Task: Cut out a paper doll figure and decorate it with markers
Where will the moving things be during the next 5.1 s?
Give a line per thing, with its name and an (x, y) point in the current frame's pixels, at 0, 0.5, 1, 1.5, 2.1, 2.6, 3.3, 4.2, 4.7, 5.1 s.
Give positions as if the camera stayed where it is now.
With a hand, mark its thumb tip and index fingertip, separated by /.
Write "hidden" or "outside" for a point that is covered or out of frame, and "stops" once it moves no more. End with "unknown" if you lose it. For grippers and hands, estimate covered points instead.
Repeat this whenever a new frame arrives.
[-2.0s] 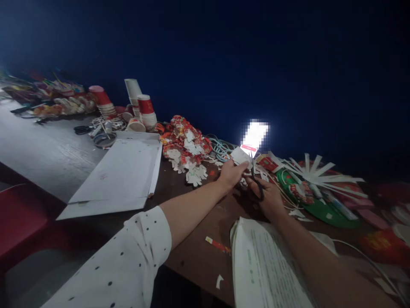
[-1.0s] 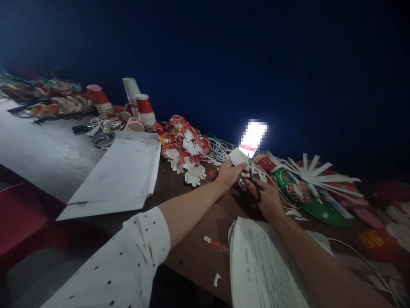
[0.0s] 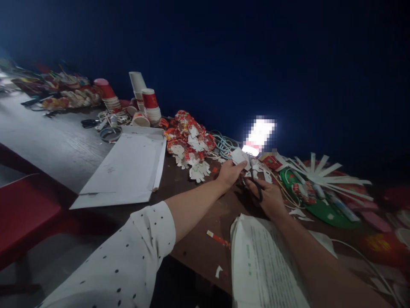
right hand: (245, 182)/(243, 182) (245, 182)/(243, 181) (247, 181)/(245, 181) (248, 181)/(246, 181) (246, 181)/(245, 183) (247, 180)/(245, 182) (246, 180)/(245, 181) (251, 178)/(246, 177) stops

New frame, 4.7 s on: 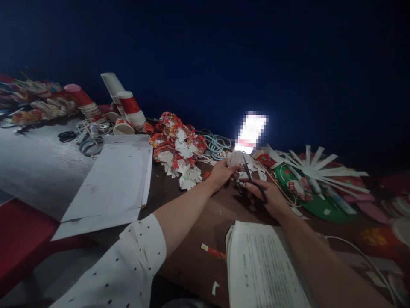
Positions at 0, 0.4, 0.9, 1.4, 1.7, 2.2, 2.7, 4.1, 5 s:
white paper cutout: (237, 160) (237, 160) (237, 164) (238, 166) (238, 166) (239, 166) (239, 168) (244, 170) (248, 170)
left hand: (243, 163)/(238, 166) (243, 163)/(237, 167) (245, 166)/(239, 169) (247, 169)/(239, 169) stops
right hand: (245, 184)/(240, 181) (244, 185)/(241, 181) (245, 186)/(242, 184) (248, 188)/(243, 186) (248, 188)/(243, 187) (246, 188)/(242, 187) (245, 187)/(242, 185) (244, 187)/(249, 192) (243, 187)/(251, 191)

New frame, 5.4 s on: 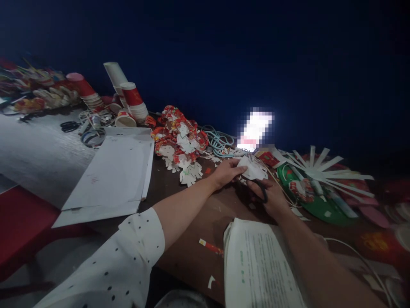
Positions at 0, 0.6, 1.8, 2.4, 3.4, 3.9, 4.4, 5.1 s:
white paper cutout: (252, 169) (252, 169) (251, 168) (248, 168) (244, 167) stops
left hand: (251, 167)/(247, 169) (250, 167)/(246, 169) (249, 164)/(246, 167) (248, 163)/(244, 166) (245, 160)/(236, 165) (245, 158)/(240, 163) (249, 164)/(247, 164) (248, 164)/(246, 163)
right hand: (246, 183)/(252, 191) (246, 183)/(255, 193) (247, 182)/(256, 192) (248, 183)/(253, 188) (248, 182)/(246, 181) (248, 181)/(244, 179) (246, 181)/(244, 180) (249, 182)/(247, 186)

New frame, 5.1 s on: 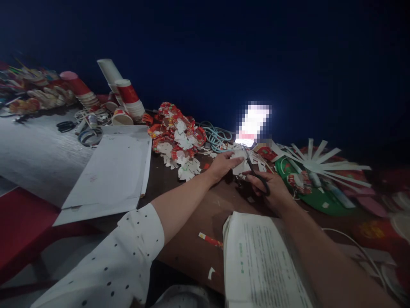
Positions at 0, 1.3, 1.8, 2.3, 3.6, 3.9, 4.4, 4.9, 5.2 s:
left hand: (245, 157)/(244, 157) (245, 159)/(242, 160) (246, 161)/(243, 161) (247, 161)/(242, 161) (248, 166)/(244, 163) stops
right hand: (246, 176)/(246, 180) (245, 177)/(242, 177) (245, 177)/(243, 180) (247, 178)/(246, 183) (249, 182)/(244, 181) stops

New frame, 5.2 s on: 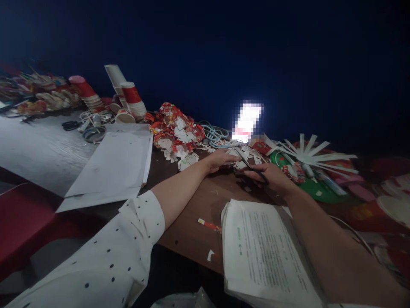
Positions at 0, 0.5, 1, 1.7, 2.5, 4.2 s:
right hand: (244, 172)/(241, 173) (245, 173)/(242, 173) (243, 172)/(239, 170) (243, 172)/(239, 170) (243, 171)/(239, 169) (245, 167)/(239, 164)

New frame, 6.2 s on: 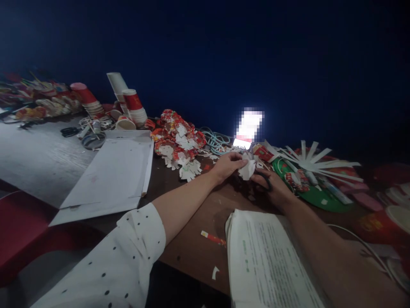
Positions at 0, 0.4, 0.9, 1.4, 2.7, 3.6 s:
black-handled scissors: (256, 172) (255, 172) (254, 172) (254, 171) (252, 172) (268, 163)
right hand: (248, 176)/(244, 174) (246, 178)/(244, 175) (248, 176)/(250, 179) (246, 174)/(251, 182) (243, 177)/(241, 174) (257, 164)/(256, 160)

